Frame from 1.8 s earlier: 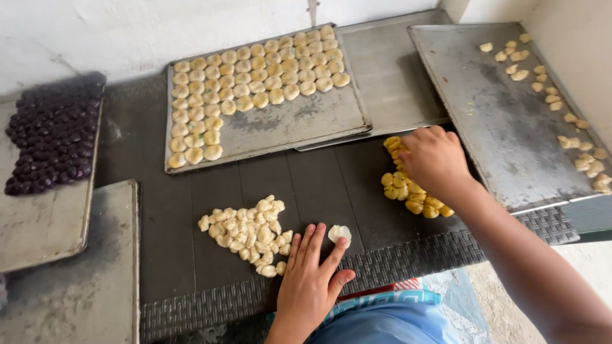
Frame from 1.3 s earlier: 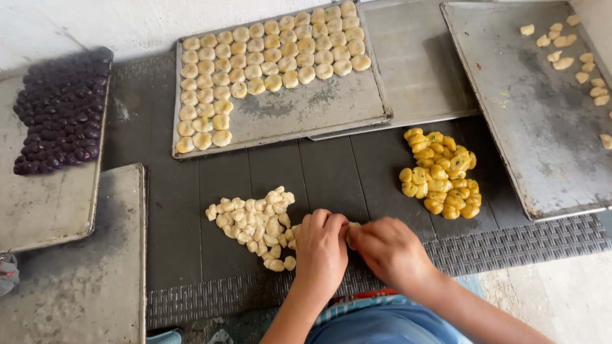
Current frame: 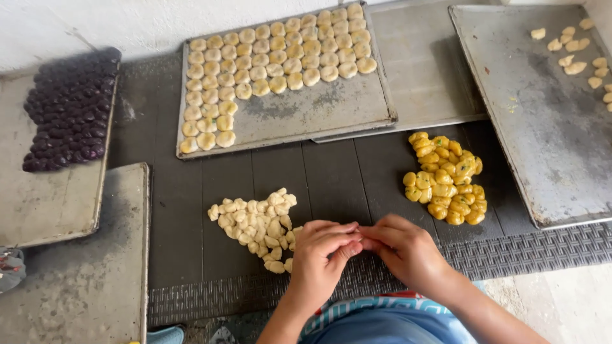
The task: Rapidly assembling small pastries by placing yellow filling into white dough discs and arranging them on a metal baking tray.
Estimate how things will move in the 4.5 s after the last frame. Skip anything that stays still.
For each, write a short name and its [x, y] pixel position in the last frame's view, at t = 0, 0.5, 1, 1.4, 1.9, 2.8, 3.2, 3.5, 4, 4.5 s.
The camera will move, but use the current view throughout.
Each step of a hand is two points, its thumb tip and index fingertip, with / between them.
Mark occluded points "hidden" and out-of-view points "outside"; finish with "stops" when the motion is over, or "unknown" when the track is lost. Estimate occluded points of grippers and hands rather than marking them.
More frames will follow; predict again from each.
white dough disc: hidden hidden [368, 237] [363, 222] [354, 165] stops
yellow filling piece: hidden hidden hidden hidden hidden hidden hidden [410, 199] [388, 219] [366, 240]
left hand: [361, 244]/[361, 235] [364, 237]/[360, 226] [285, 237]/[285, 223] [299, 236]/[301, 220] [353, 240]/[353, 225] [375, 275]/[368, 239] [375, 273]/[369, 238] [364, 248]/[363, 233] [363, 248]/[362, 240] [359, 250]/[354, 222]
right hand: [367, 243]/[359, 231] [365, 235]/[367, 224] [368, 239]/[359, 219] [359, 218]/[366, 219] [356, 236]/[348, 235] [399, 199]/[398, 168] [413, 185]/[403, 164] [408, 209]/[406, 191] [368, 238]/[364, 215] [373, 241]/[366, 227]

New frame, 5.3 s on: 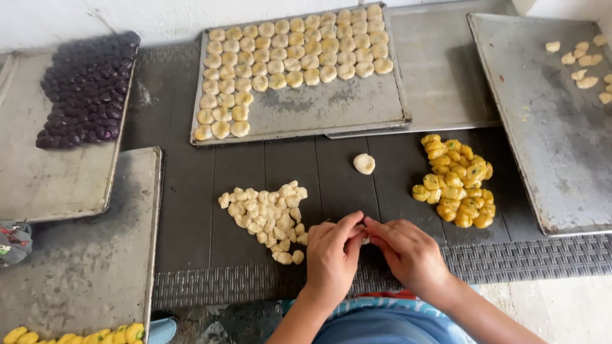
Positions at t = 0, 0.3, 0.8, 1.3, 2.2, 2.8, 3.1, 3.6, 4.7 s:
white dough disc: [365, 237] [366, 237] [366, 245] [391, 153] stops
yellow filling piece: hidden hidden hidden hidden hidden [386, 229] [375, 240] [382, 238] hidden
left hand: [361, 231]/[361, 216] [341, 235]/[342, 206] [301, 249]/[305, 241] [363, 241]/[359, 229] [381, 272]/[375, 251] [368, 231]/[368, 230] [366, 233]/[371, 236] [370, 239]/[370, 228] [364, 235]/[368, 213]
right hand: [377, 236]/[368, 220] [358, 239]/[359, 211] [368, 244]/[367, 239] [362, 237]/[357, 225] [425, 203]/[416, 186] [383, 236]/[387, 218] [386, 246]/[377, 232] [381, 251]/[374, 228] [370, 235]/[371, 220]

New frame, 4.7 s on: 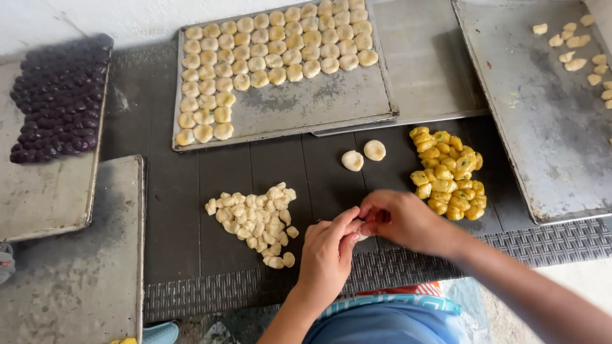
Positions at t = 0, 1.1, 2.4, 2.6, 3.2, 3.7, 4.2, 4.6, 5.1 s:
white dough disc: [360, 229] [335, 174] [325, 168] stops
white dough disc: hidden [313, 222] [372, 229] [371, 231] [369, 236] [376, 232] [364, 236] stops
yellow filling piece: hidden hidden hidden [401, 198] [386, 217] [373, 232] hidden hidden hidden
left hand: [354, 234]/[357, 212] [313, 223]/[316, 205] [380, 272]/[377, 235] [379, 251]/[372, 237] [367, 243]/[368, 231] [369, 246]/[365, 218] [360, 239]/[360, 231] [361, 233]/[362, 223] [366, 247]/[356, 218]
right hand: [361, 233]/[361, 218] [350, 189]/[338, 181] [417, 181]/[415, 172] [405, 205]/[396, 193] [373, 238]/[369, 226] [382, 235]/[375, 221] [367, 241]/[355, 226] [375, 234]/[365, 220] [361, 239]/[361, 219]

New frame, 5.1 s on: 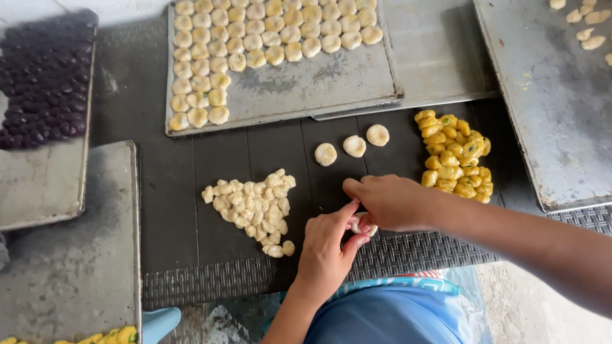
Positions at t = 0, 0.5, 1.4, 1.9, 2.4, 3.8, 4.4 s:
white dough disc: [364, 226] [361, 225] [381, 152] stops
white dough disc: hidden hidden [371, 205] [352, 209] [359, 213] [358, 215] [353, 222]
yellow filling piece: hidden hidden hidden hidden hidden [392, 203] [355, 222]
left hand: [366, 235]/[357, 206] [276, 184]/[281, 169] [335, 227]/[342, 217] [366, 246]/[352, 208] [368, 243]/[357, 210] [352, 220]/[350, 207] [348, 226]/[351, 210]
right hand: [361, 227]/[362, 207] [357, 227]/[355, 214] [373, 219]/[358, 198] [359, 249]/[356, 214] [486, 162]/[471, 131] [390, 216]/[385, 193] [354, 225]/[360, 219]

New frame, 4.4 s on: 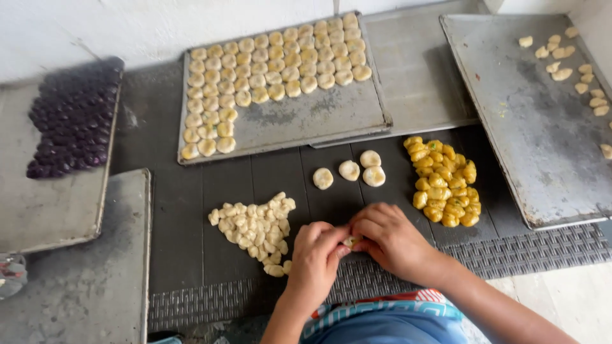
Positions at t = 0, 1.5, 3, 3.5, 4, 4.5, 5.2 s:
white dough disc: [350, 242] [352, 238] [299, 168] stops
left hand: [345, 245]/[348, 229] [357, 249]/[339, 230] [344, 245]/[341, 222] [372, 274]/[361, 233] [376, 274]/[370, 238] [359, 233]/[360, 233] [361, 251]/[360, 240]
right hand: [350, 244]/[356, 238] [345, 239]/[351, 218] [359, 235]/[351, 219] [368, 263]/[362, 227] [441, 207]/[437, 193] [363, 256]/[363, 240] [371, 256]/[363, 236]

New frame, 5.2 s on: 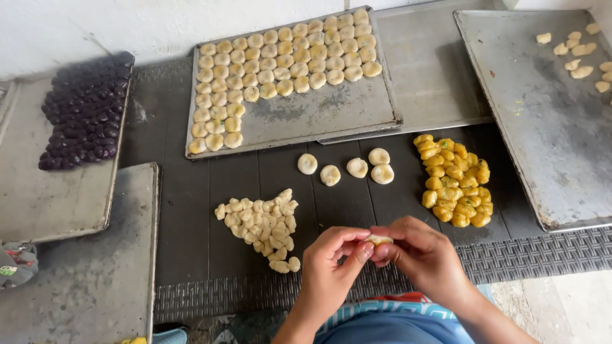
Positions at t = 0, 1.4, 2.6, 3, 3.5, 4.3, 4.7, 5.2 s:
white dough disc: [379, 240] [363, 242] [404, 158] stops
white dough disc: hidden hidden [343, 234] [355, 233] [368, 232] [369, 237] [370, 233] [361, 244]
yellow filling piece: hidden hidden hidden hidden hidden [379, 223] [372, 242] [364, 246]
left hand: [370, 247]/[369, 236] [346, 247]/[347, 235] [339, 243]/[336, 231] [366, 257]/[361, 225] [369, 263]/[365, 235] [362, 235]/[362, 227] [361, 241]/[364, 240] [357, 246]/[354, 235]
right hand: [380, 253]/[372, 232] [358, 245]/[360, 215] [365, 233]/[364, 210] [362, 250]/[360, 231] [426, 209]/[419, 182] [379, 231]/[375, 216] [378, 243]/[372, 230] [368, 259]/[360, 234]

